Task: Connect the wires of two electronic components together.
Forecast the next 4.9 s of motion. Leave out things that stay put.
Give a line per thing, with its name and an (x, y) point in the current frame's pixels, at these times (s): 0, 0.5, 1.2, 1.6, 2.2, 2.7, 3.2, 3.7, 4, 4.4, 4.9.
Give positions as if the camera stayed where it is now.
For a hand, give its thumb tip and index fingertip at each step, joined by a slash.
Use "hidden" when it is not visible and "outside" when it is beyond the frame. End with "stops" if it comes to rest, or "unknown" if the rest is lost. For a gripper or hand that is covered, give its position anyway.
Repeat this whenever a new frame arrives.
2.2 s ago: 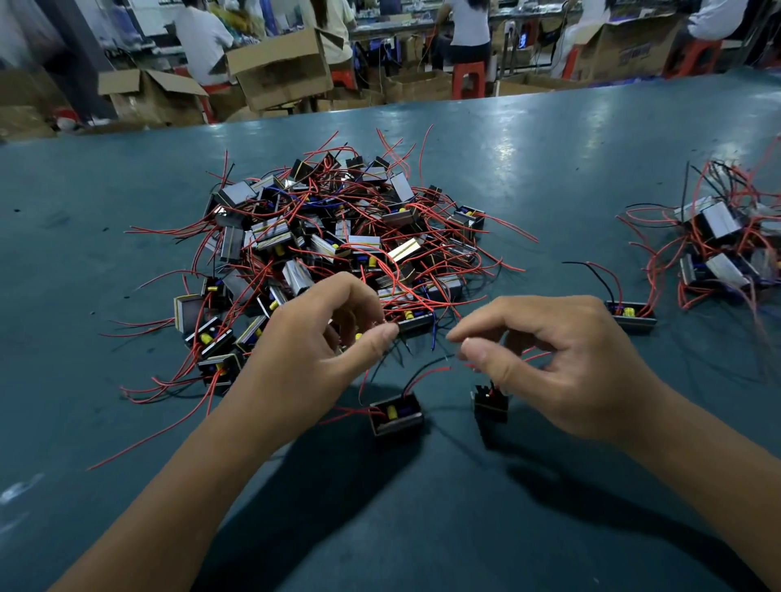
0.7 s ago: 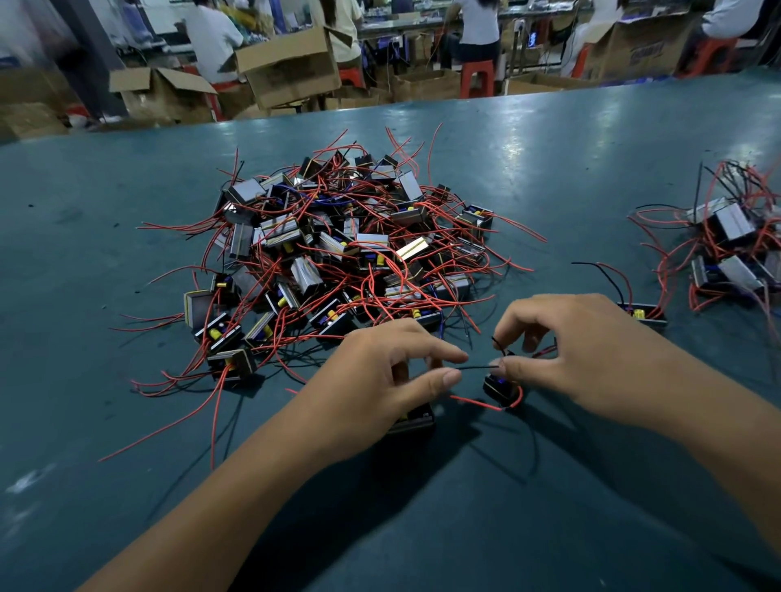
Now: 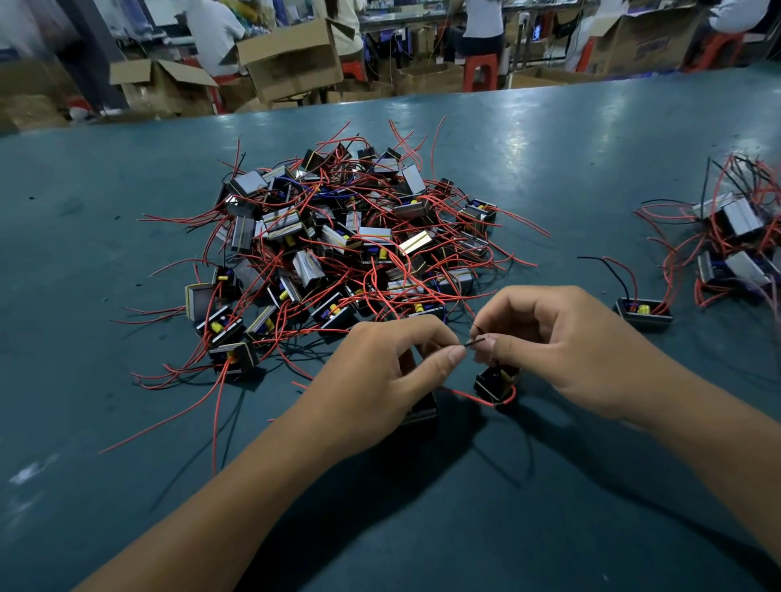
small black electronic module with red and black wires: (417, 409) (403, 414) (401, 412) (401, 411) (399, 406) (407, 408) stops
small black electronic module with red and black wires: (494, 383) (494, 384) (493, 387) (493, 387) (497, 381) (499, 377) (489, 378) (489, 373) stops
left hand: (461, 352)/(458, 363) (447, 350)/(444, 361) (443, 351)/(440, 364) (441, 353)/(435, 368) (422, 336)/(432, 336) (429, 332)/(432, 342) (436, 340)/(436, 354) (438, 339)/(441, 352) (442, 337)/(443, 350) stops
right hand: (478, 344)/(477, 342) (477, 339)/(464, 332) (466, 342)/(475, 345) (464, 336)/(475, 344) (470, 347)/(472, 348) (468, 329)/(469, 333) (458, 339)/(458, 339) (454, 333)/(457, 337) (451, 332)/(454, 336) (451, 330)/(451, 332) (457, 330)/(453, 332)

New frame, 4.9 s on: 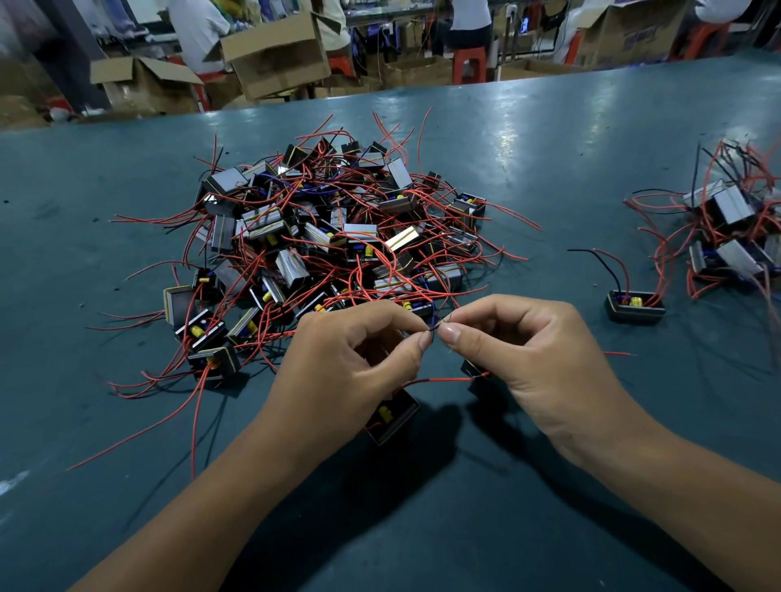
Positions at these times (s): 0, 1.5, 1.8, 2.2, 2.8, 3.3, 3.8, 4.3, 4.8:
small black electronic module with red and black wires: (477, 369) (503, 344) (483, 367) (482, 366) (481, 380) stops
left hand: (427, 337)/(430, 346) (444, 342)/(439, 312) (440, 338)/(440, 336) (422, 327)/(422, 325) (419, 332)/(424, 331) (422, 336)/(424, 337) (431, 341)/(433, 339) stops
right hand: (444, 330)/(440, 332) (441, 336)/(448, 348) (442, 331)/(448, 337) (453, 319)/(464, 323) (456, 323)/(454, 322) (453, 325)/(451, 332) (445, 329)/(447, 336) (444, 329)/(446, 338) (450, 324)/(452, 337)

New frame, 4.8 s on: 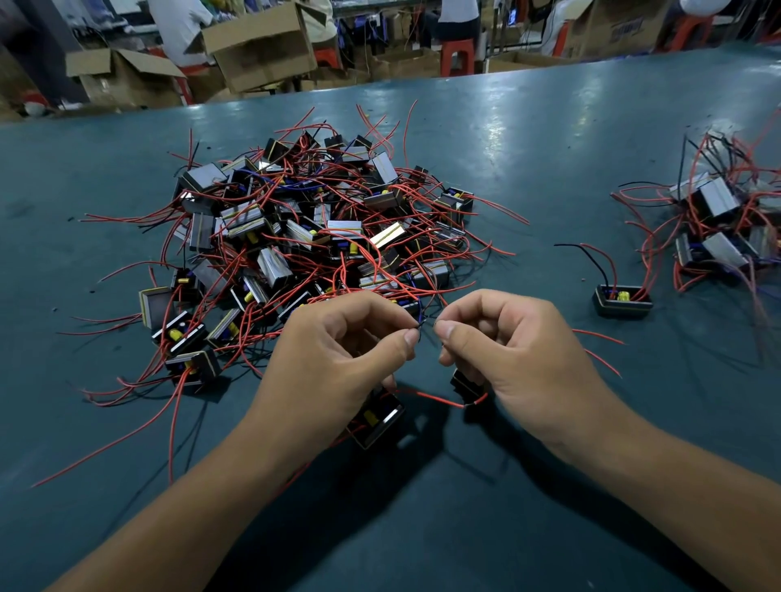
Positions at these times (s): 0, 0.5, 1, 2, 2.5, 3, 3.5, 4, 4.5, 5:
left hand: (418, 337)/(418, 338) (415, 337)/(418, 341) (422, 336)/(422, 338) (424, 339)/(427, 343) (439, 322)/(421, 334) (418, 335)/(416, 376) (421, 348)/(421, 345) (414, 341)/(414, 341) (418, 342)/(415, 343) (422, 343)/(420, 345)
right hand: (436, 323)/(437, 336) (431, 328)/(432, 336) (427, 327)/(431, 335) (427, 329)/(431, 343) (426, 345)/(426, 350) (429, 359)/(427, 364) (421, 339)/(433, 343) (437, 330)/(435, 334) (433, 328)/(431, 334) (427, 331)/(427, 334)

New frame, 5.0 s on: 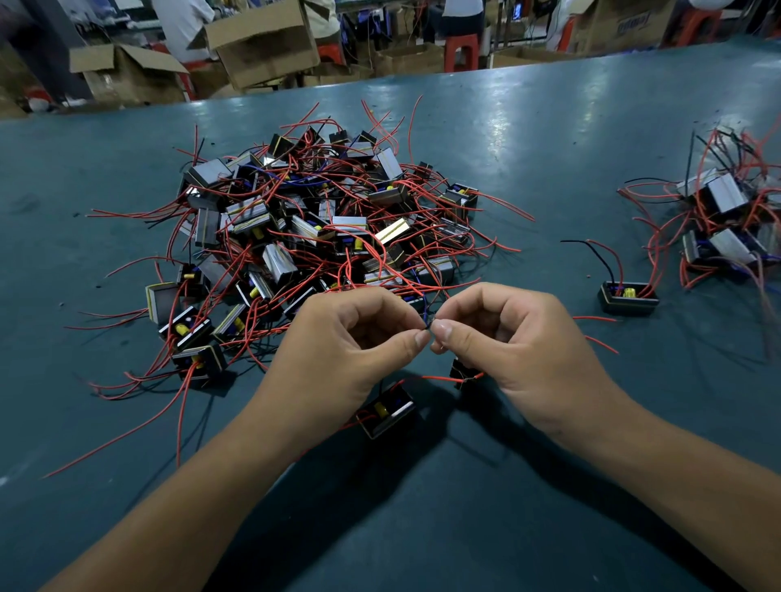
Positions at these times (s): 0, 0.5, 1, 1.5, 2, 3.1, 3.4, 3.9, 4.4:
small black electronic module with red and black wires: (384, 411) (383, 412) (390, 411) (388, 412) (401, 420) (401, 414) (401, 411) (403, 419) (404, 419)
small black electronic module with red and black wires: (465, 370) (467, 372) (470, 370) (469, 374) (465, 376) hidden hidden (471, 389) (469, 395)
left hand: (428, 338)/(426, 341) (437, 342)/(431, 343) (429, 329)/(429, 319) (408, 321)/(433, 306) (415, 322)/(429, 299) (430, 331)/(413, 334) (432, 333)/(427, 358) (423, 346)/(428, 320) (423, 330)/(409, 329)
right hand: (433, 327)/(433, 330) (433, 329)/(436, 335) (438, 323)/(439, 329) (433, 332)/(437, 336) (441, 335)/(438, 336) (430, 357)/(433, 362) (427, 353)/(433, 358) (430, 354)/(434, 357) (428, 359)/(434, 362)

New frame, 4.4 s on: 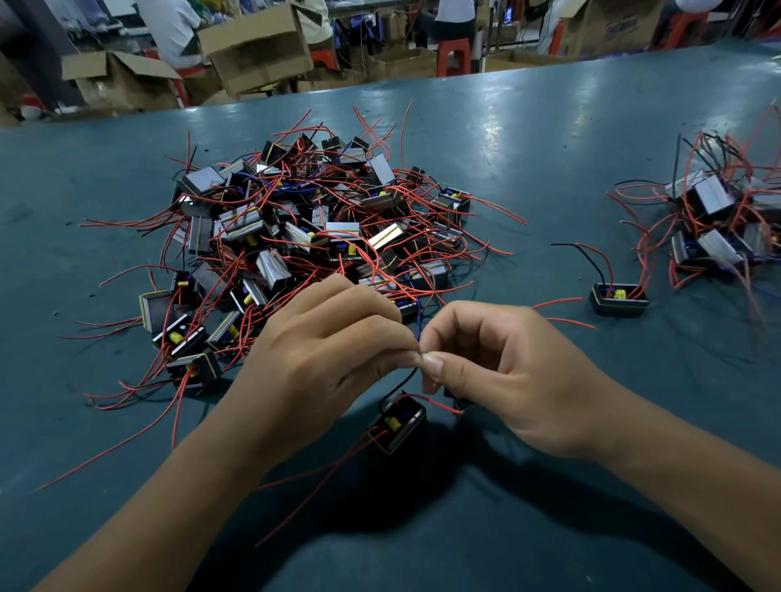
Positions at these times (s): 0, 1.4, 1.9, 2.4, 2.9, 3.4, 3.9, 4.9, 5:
small black electronic module with red and black wires: (461, 399) (463, 396) (464, 412) (466, 406) (467, 393) (469, 381) (464, 380) (470, 384) (472, 383)
right hand: (421, 364)/(427, 367) (424, 347)/(428, 357) (418, 377)/(425, 382) (420, 370)/(426, 376) (425, 352)/(428, 358) (430, 334)/(433, 341) (431, 336)/(432, 343) (442, 333)/(442, 341) (442, 333)/(442, 341)

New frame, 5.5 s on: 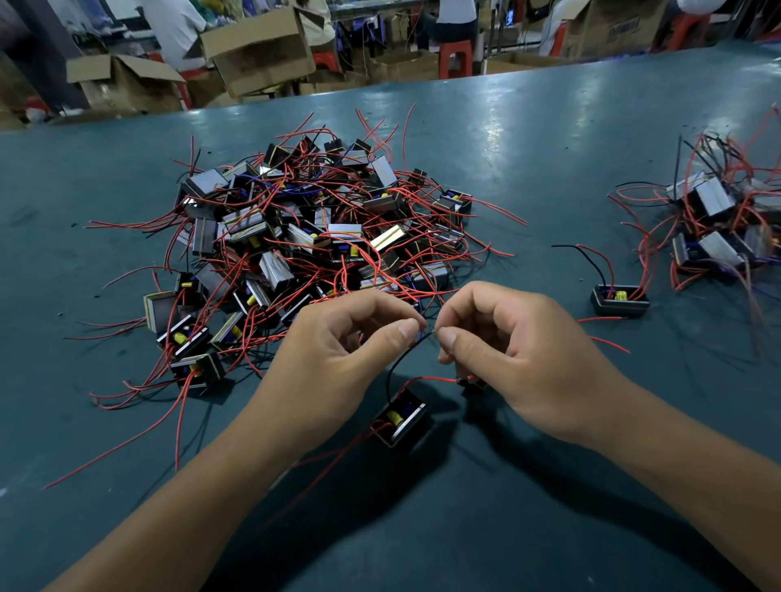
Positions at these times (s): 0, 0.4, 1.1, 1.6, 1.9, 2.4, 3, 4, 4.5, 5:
small black electronic module with red and black wires: (399, 419) (387, 423) (386, 420) (385, 422) (385, 422) (385, 420) (385, 423) (381, 432) (384, 431) (394, 393)
small black electronic module with red and black wires: (473, 380) (490, 354) (493, 355) (486, 367) (481, 374) (474, 385) (478, 395) (485, 382) (490, 380) (494, 377)
left hand: (419, 325)/(425, 330) (430, 330)/(416, 349) (426, 339)/(413, 360) (421, 347)/(423, 365) (418, 347)/(422, 358) (413, 350)/(411, 366) (425, 361)/(415, 378) (438, 390)/(425, 394) (411, 420)/(378, 376) (423, 384)/(400, 358)
right hand: (440, 332)/(442, 340) (430, 345)/(430, 348) (433, 334)/(421, 333) (435, 341)/(435, 350) (436, 339)/(439, 349) (437, 342)/(437, 346) (443, 360)/(452, 367) (466, 406)/(471, 397) (489, 428)/(471, 349) (455, 372)/(506, 361)

